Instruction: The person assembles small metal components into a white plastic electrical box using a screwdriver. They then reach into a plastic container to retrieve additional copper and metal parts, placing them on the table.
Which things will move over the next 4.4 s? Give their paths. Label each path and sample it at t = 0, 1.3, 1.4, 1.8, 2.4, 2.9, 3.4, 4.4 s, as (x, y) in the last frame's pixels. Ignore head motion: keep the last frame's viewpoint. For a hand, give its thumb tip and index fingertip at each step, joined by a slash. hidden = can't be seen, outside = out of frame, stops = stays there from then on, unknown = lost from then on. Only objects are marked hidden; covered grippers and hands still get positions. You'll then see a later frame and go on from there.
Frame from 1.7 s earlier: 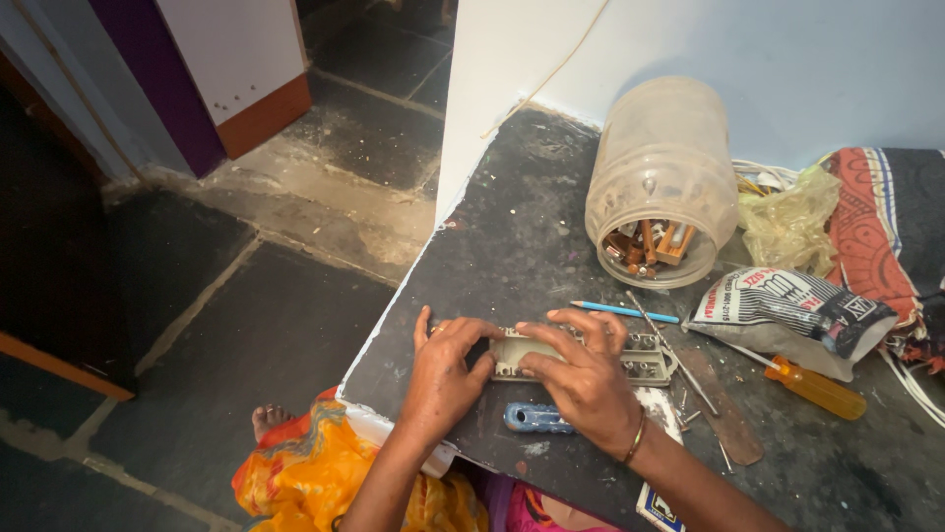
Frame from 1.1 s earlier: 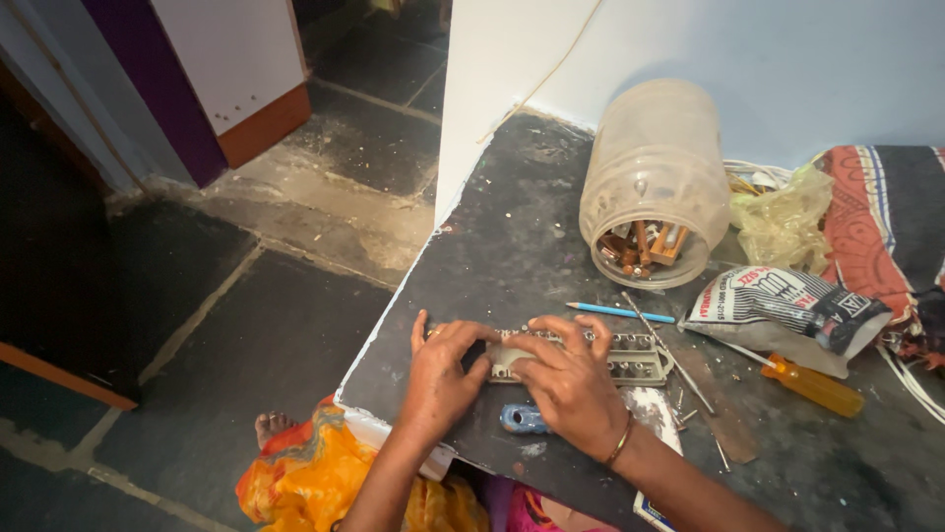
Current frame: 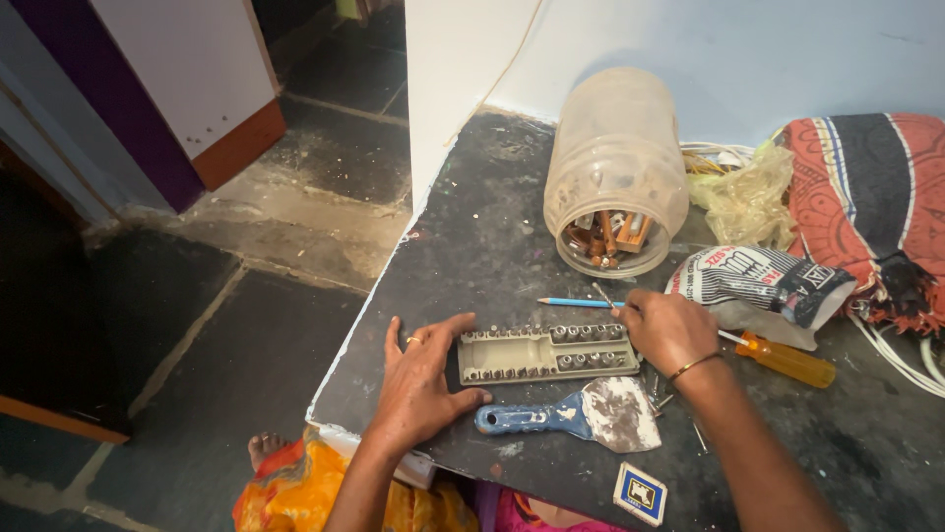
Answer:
off-white plastic tray of metal sockets: (549, 355) (559, 346) (560, 346) (528, 347) (479, 349) (482, 345) (505, 338) (524, 307)
left hand: (488, 403)/(469, 317) (483, 393)/(468, 317) (483, 391)/(468, 319) (447, 396)/(430, 328) (421, 412)/(390, 333) (435, 401)/(389, 323) (461, 389)/(418, 324) (558, 263)/(560, 239)
right hand: (616, 310)/(631, 311) (627, 321)/(629, 313) (627, 323)/(628, 316) (628, 321)/(628, 313) (626, 321)/(627, 315) (617, 322)/(631, 310) (614, 329)/(623, 318) (639, 285)/(647, 263)

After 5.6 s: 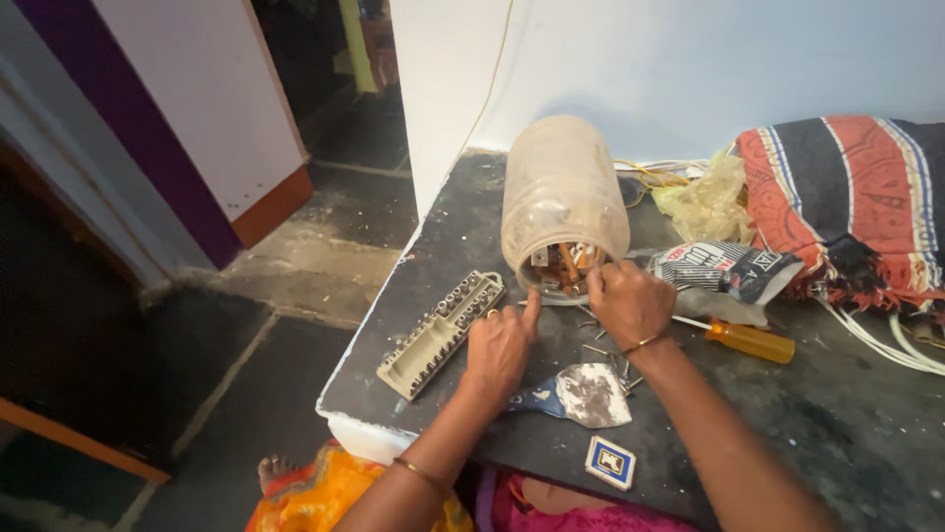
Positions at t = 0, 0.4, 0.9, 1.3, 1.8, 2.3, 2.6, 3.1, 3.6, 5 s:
translucent plastic jar: (564, 208) (553, 212) (563, 271) (539, 269) (538, 230) (558, 240) (557, 225) (558, 207) stops
long copper pipe with side branch: (569, 265) (569, 265) (569, 265) (569, 265) (559, 262) (551, 261) (547, 260) (540, 239) (554, 268) (621, 381)
left hand: (516, 328)/(530, 288) (517, 343)/(520, 328) (517, 376)/(512, 381) (503, 349)/(500, 345) (549, 308)/(555, 287) (574, 336)/(574, 325) (563, 307)/(553, 316) (563, 278)/(560, 308) (565, 285)/(560, 292) (548, 270)/(553, 247)
right hand: (592, 265)/(606, 281) (574, 259)/(587, 274) (582, 308)/(595, 322) (572, 316)/(569, 307) (557, 316)/(565, 309) (579, 335)/(572, 309) (572, 321)/(578, 316) (566, 302)/(574, 289) (578, 306)/(566, 306) (702, 472)/(681, 460)

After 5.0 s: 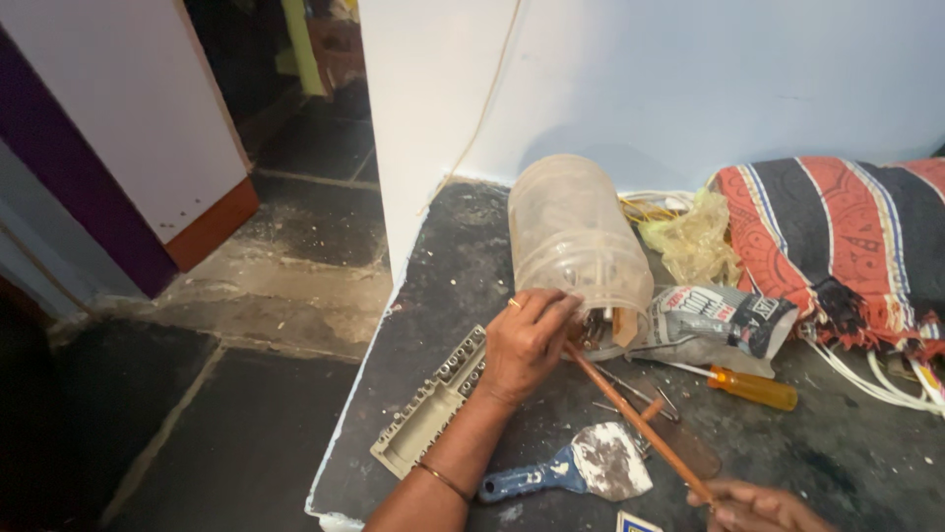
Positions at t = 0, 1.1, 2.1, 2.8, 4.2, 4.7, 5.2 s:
long copper pipe with side branch: (638, 421) (608, 419) (598, 416) stops
flat orange-brown channel piece: (625, 325) (625, 325) (625, 319) hidden hidden (577, 384) (577, 384)
right hand: (716, 508)/(693, 495) (684, 439)/(675, 412) (564, 309)/(560, 292) (576, 323)/(572, 317) (597, 371)/(586, 348) (583, 370)/(577, 339) (577, 352)/(567, 314)

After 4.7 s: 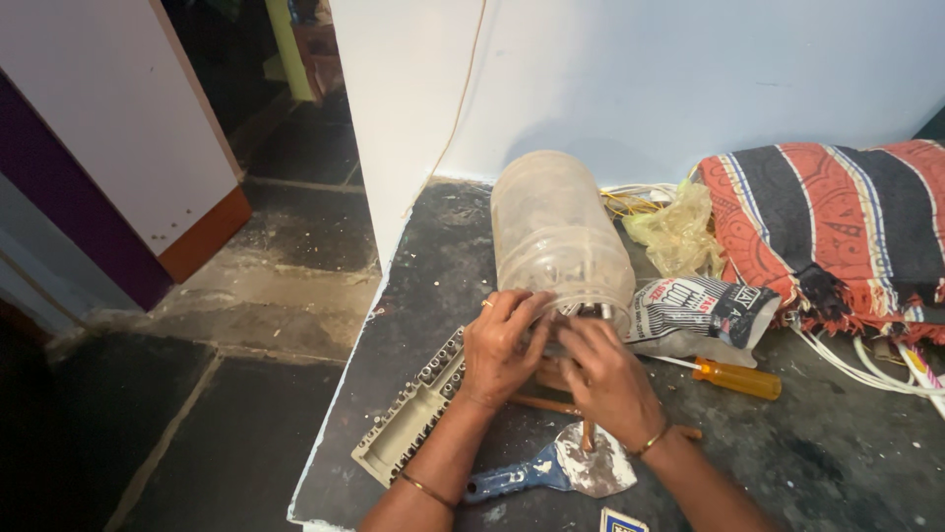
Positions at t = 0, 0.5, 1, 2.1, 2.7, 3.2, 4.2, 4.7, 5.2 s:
metal plate with square hole: hidden hidden hidden hidden hidden (573, 333) (554, 411) (541, 414) (543, 423)
right hand: (567, 365)/(560, 335) (562, 347)/(550, 310) (574, 332)/(561, 310) (568, 322)/(565, 299) (562, 334)/(577, 300) (584, 326)/(590, 306) (577, 371)/(567, 366) (556, 386)/(544, 376) (598, 346)/(600, 350)

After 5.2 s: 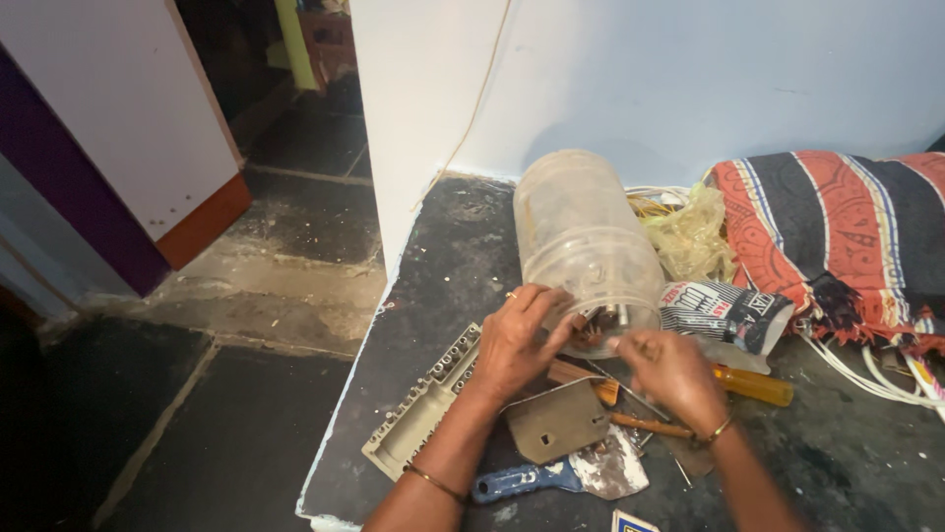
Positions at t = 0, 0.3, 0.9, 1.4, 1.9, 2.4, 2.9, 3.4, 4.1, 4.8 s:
right hand: (612, 347)/(613, 351) (612, 335)/(601, 313) (587, 344)/(572, 324) (608, 357)/(603, 344) (595, 354)/(585, 326) (584, 353)/(569, 334) (583, 352)/(569, 338) (586, 349)/(571, 328) (598, 340)/(583, 324) (586, 365)/(583, 349)

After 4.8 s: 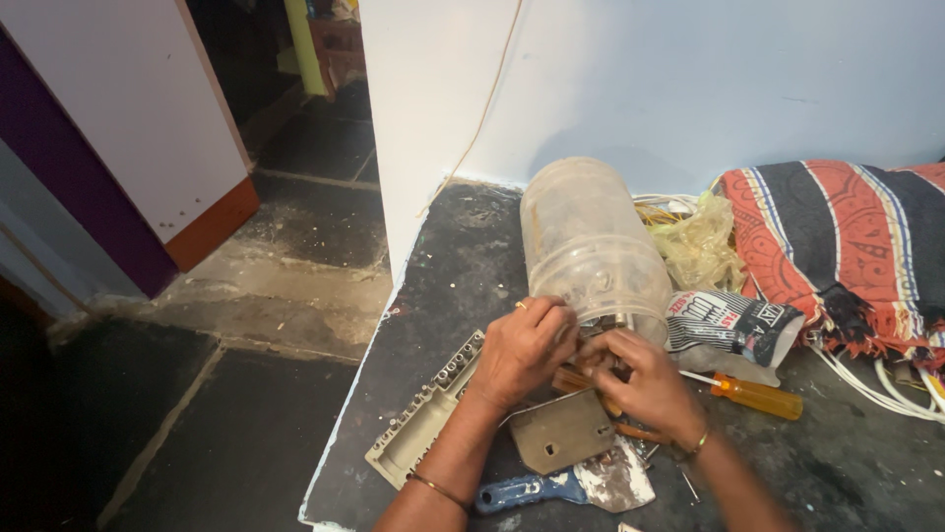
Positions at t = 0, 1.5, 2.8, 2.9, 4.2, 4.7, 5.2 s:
small copper ring fitting: (596, 359) (572, 428) stops
right hand: (593, 373)/(590, 357) (609, 366)/(587, 347) (608, 357)/(602, 346) (608, 360)/(603, 352) (595, 343)/(590, 315) (573, 316)/(577, 301) (566, 325)/(573, 316)

